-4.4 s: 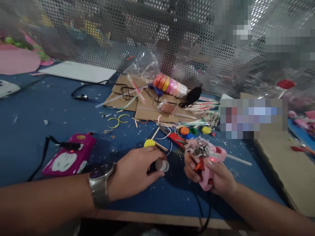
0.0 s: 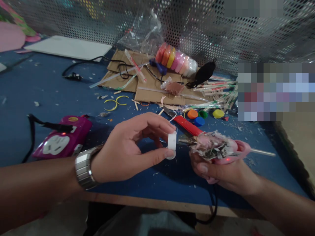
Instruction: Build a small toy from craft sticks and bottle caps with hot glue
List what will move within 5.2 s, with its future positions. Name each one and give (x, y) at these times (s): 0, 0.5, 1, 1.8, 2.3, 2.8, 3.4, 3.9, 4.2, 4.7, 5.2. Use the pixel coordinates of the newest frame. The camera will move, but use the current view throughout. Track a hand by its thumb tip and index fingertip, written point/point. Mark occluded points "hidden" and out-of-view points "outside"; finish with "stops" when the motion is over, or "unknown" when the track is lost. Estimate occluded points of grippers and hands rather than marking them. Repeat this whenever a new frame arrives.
left hand: (175, 154)/(176, 136) (176, 154)/(175, 136) (176, 155)/(174, 135) (177, 154)/(174, 135) (177, 153)/(174, 134) (174, 149)/(172, 133) (175, 152)/(172, 131) (175, 153)/(172, 131) (176, 152)/(172, 133) (176, 152)/(172, 132) (175, 151)/(170, 131)

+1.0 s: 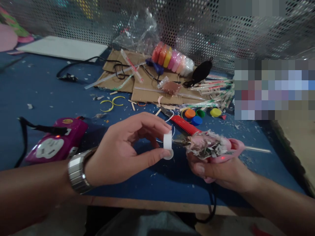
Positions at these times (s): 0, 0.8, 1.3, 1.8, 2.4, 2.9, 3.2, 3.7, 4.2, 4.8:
left hand: (172, 156)/(170, 136) (173, 155)/(170, 135) (173, 153)/(169, 134) (171, 150)/(168, 133) (171, 153)/(167, 132) stops

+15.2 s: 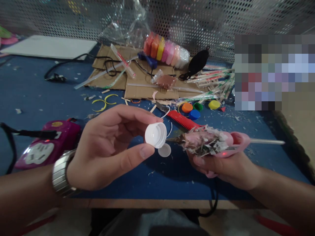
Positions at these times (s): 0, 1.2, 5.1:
white bottle cap: (156, 135) (156, 136) (163, 145)
left hand: (157, 152)/(157, 126) (159, 153)/(158, 128) (164, 158)/(168, 136)

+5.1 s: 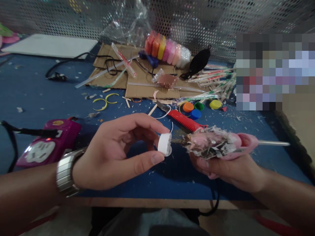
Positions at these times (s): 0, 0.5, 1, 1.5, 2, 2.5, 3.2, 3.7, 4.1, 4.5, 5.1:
pink hot glue gun: hidden hidden (221, 145) (219, 135) (196, 133) (186, 135) (178, 143) (196, 132) (206, 128) (211, 126) (210, 124)
white bottle cap: (164, 144) (164, 143) (162, 136) (154, 120) (136, 105) (134, 109) (116, 105) (120, 111) (150, 127) (158, 134) (160, 137)
translucent white bottle cap: (168, 152) (168, 152) (168, 152) (168, 152) (168, 152) (153, 161) (153, 168) (162, 156) (171, 158) (176, 155) (183, 150)
left hand: (166, 157)/(169, 135) (165, 156)/(168, 134) (163, 149)/(161, 130) (160, 131)/(148, 115) (144, 113)/(125, 96) (145, 120)/(122, 103) (128, 117)/(102, 101) (134, 125)/(104, 106) (155, 137)/(140, 116) (161, 142)/(153, 130) (161, 145)/(157, 134)

